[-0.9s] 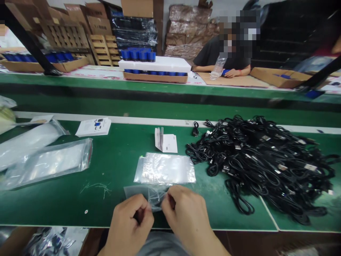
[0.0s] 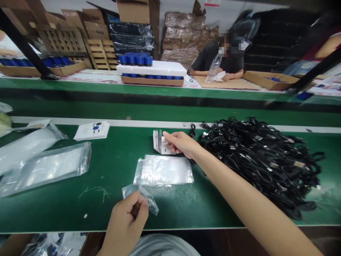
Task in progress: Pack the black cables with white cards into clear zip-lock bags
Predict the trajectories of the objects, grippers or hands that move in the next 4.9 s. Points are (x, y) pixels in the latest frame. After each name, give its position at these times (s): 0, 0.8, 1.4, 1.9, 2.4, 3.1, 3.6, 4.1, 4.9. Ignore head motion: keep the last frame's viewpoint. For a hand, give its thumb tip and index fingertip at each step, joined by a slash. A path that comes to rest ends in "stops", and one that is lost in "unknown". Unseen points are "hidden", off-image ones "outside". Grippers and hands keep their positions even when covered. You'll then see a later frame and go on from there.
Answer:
clear zip-lock bag: (141, 197) (138, 195) (123, 176) (123, 172) (136, 175) (140, 201) (144, 200) (144, 199) (140, 195)
white printed card: (165, 144) (165, 143) (144, 216) (149, 215) (149, 205) (138, 200) (139, 195) (138, 196) (134, 192)
coiled black cable: hidden hidden hidden hidden hidden hidden (192, 153) (193, 155) (159, 205)
left hand: (147, 199)/(142, 216) (143, 193)/(142, 211) (126, 185)/(127, 195) (120, 185)/(122, 197) (137, 197)/(138, 211) (149, 219)/(156, 224) (152, 206)/(153, 219) (150, 203)/(151, 217) (146, 209)/(152, 214)
right hand: (162, 135)/(163, 142) (168, 140)/(169, 146) (147, 216)/(146, 208) (153, 219)/(147, 223) (159, 210)/(151, 203) (155, 205)/(148, 206) (192, 159)/(190, 153) (194, 162)/(192, 155) (163, 205)/(166, 208)

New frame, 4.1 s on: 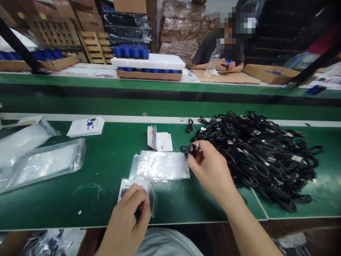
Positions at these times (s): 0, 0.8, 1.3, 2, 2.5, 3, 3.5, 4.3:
clear zip-lock bag: (139, 196) (135, 191) (140, 196) (145, 202) (145, 205) (155, 208) (154, 212) (153, 214)
white printed card: (133, 192) (129, 188) (134, 191) (140, 204) (141, 208) (155, 212) (153, 216) hidden
coiled black cable: (190, 150) (153, 201) (144, 199) (144, 198) (140, 205) (155, 210) (154, 213) (154, 225)
left hand: (145, 199)/(146, 213) (141, 205)/(147, 210) (142, 212)/(150, 216) (156, 218)/(147, 200) (149, 201)/(147, 206) (144, 196)/(148, 202) (143, 198)/(145, 204) (150, 200)/(154, 205)
right hand: (190, 157)/(188, 151) (158, 201)/(161, 204) (157, 202)/(154, 216) (158, 204)/(146, 212) (162, 210)/(158, 213) (170, 198)/(169, 182) (167, 197)/(165, 200) (154, 203)/(153, 212)

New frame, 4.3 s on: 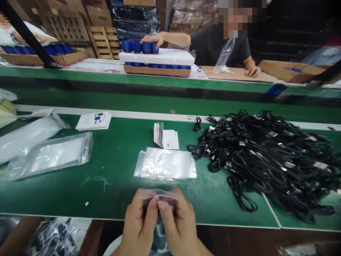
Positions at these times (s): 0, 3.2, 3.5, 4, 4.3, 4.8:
right hand: (159, 201)/(158, 210) (180, 159)/(182, 147) (183, 170)/(180, 157) (187, 182)/(183, 163) (184, 181)/(179, 168) (183, 182)/(173, 180)

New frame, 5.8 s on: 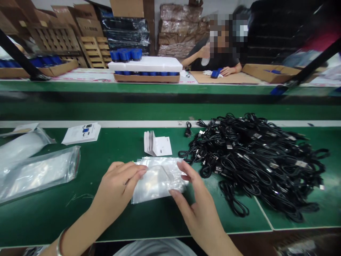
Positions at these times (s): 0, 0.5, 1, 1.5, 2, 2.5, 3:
clear zip-lock bag: (159, 178) (140, 197) (141, 200) (134, 199) (142, 202) (132, 197) (113, 179)
left hand: (141, 170)/(146, 173) (142, 215)/(139, 211) (148, 218)/(146, 230) (144, 219)/(144, 233) (141, 222)/(140, 244) (123, 211)/(117, 235) (108, 193)/(115, 200)
right hand: (177, 187)/(179, 165) (156, 216)/(162, 195) (144, 226)/(148, 201) (157, 219)/(146, 210) (156, 220)/(151, 235) (157, 164)/(157, 145) (170, 160)/(164, 154)

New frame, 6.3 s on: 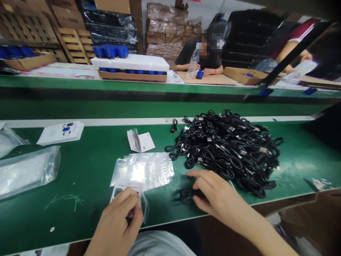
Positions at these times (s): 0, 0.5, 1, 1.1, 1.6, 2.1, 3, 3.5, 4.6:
clear zip-lock bag: (129, 198) (127, 196) (128, 200) (129, 200) (132, 200) (139, 208) (145, 223) (144, 218) (137, 220)
white printed card: (126, 193) (123, 193) (123, 197) (124, 197) (126, 198) (132, 205) (144, 228) (143, 224) hidden
coiled black cable: (189, 196) (153, 207) (149, 213) (147, 215) (143, 209) (138, 209) (144, 224) (143, 219) hidden
left hand: (140, 202)/(135, 220) (138, 203)/(140, 216) (133, 210)/(139, 213) (133, 211)/(138, 219) (133, 217)/(138, 226) (137, 229)/(145, 240) (138, 210)/(139, 216) (131, 209)/(132, 219) (135, 217)/(148, 217)
right hand: (197, 190)/(195, 193) (157, 209)/(150, 204) (155, 223)/(147, 196) (148, 233)/(149, 213) (145, 220)/(154, 213) (147, 209)/(145, 205) (158, 199)/(156, 211) (154, 199)/(153, 207) (142, 220)/(135, 240)

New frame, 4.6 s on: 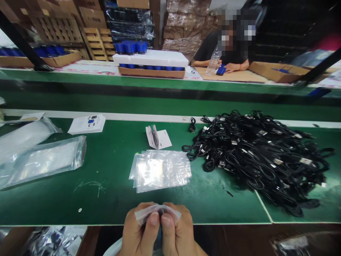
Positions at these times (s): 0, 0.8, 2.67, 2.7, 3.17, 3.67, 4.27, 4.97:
clear zip-lock bag: hidden hidden (142, 188) (140, 190) (129, 198) (144, 197) (147, 195) (137, 192)
left hand: (158, 214)/(168, 216) (154, 201)/(158, 208) (147, 229)/(151, 184) (147, 229)/(151, 184) (135, 188)/(146, 179) (129, 199)/(121, 185) (152, 207)/(150, 221) (149, 205)/(151, 211)
right hand: (164, 218)/(154, 236) (162, 202)/(162, 213) (158, 205)/(148, 201) (155, 213)/(145, 208) (160, 200)/(169, 188) (151, 210)/(172, 198) (150, 211)/(153, 207) (158, 211)/(147, 192)

